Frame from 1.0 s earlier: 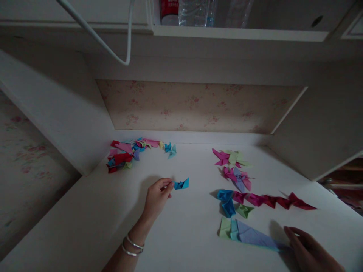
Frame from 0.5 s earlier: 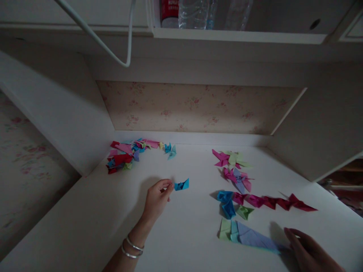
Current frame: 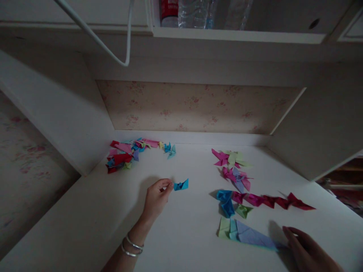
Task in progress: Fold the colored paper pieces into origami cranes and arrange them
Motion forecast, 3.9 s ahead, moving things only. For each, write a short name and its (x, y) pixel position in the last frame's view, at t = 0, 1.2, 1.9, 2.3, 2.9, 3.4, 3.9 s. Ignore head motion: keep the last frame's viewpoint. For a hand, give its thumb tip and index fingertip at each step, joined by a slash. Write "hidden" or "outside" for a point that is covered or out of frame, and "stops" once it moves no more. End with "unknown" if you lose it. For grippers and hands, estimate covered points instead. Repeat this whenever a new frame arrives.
blue paper boat: (181, 185) (271, 218) (260, 218) (260, 218) (260, 215) stops
left hand: (173, 182)/(172, 183) (261, 214)/(263, 214) (240, 201)/(242, 201) (224, 197)/(223, 189) (223, 195)/(228, 189) (213, 189)/(218, 186) (157, 183)/(159, 182)
right hand: (287, 233)/(286, 231) (288, 232)/(285, 232) (288, 232)/(285, 231) (279, 223)/(271, 213) (274, 220)/(265, 218) (278, 218)/(269, 213) (262, 212)/(257, 207)

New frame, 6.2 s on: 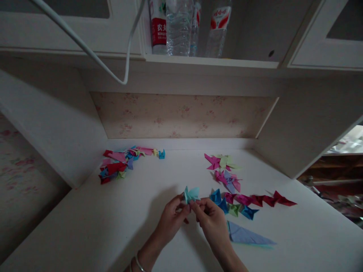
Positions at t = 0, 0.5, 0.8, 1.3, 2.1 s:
light teal paper crane: (191, 195) (179, 194) (182, 198) (189, 197) (196, 199)
left hand: (191, 206)/(193, 197) (174, 193)/(183, 195) (176, 196)/(186, 201) (178, 196)/(187, 200) (189, 208)/(189, 206)
right hand: (192, 202)/(193, 208) (197, 201)/(196, 206) (190, 199)/(187, 195) (193, 199)/(192, 204) (202, 202)/(200, 202)

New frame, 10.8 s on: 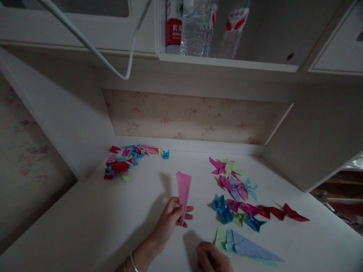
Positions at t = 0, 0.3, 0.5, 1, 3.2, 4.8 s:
pink paper airplane: (183, 193) (190, 198) (193, 200) (189, 216) (256, 248) (256, 248)
red paper airplane: (120, 167) (120, 167) (120, 167) (120, 167) (120, 167) (126, 162)
left hand: (184, 204)/(183, 205) (191, 212)/(190, 212) (194, 215)/(193, 216) (186, 205)/(185, 207) (175, 204)/(176, 205) (121, 157)/(121, 154)

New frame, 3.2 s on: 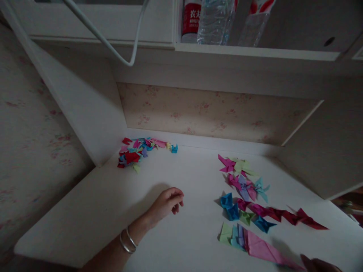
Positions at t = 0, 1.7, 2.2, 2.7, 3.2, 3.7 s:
red paper airplane: (131, 157) (138, 153) (155, 155) (199, 193) (278, 261) (285, 253)
left hand: (182, 196)/(183, 197) (133, 148)/(133, 146) (148, 153)/(147, 148) (190, 193)/(191, 189) (265, 251)/(268, 248) (269, 242)/(274, 243)

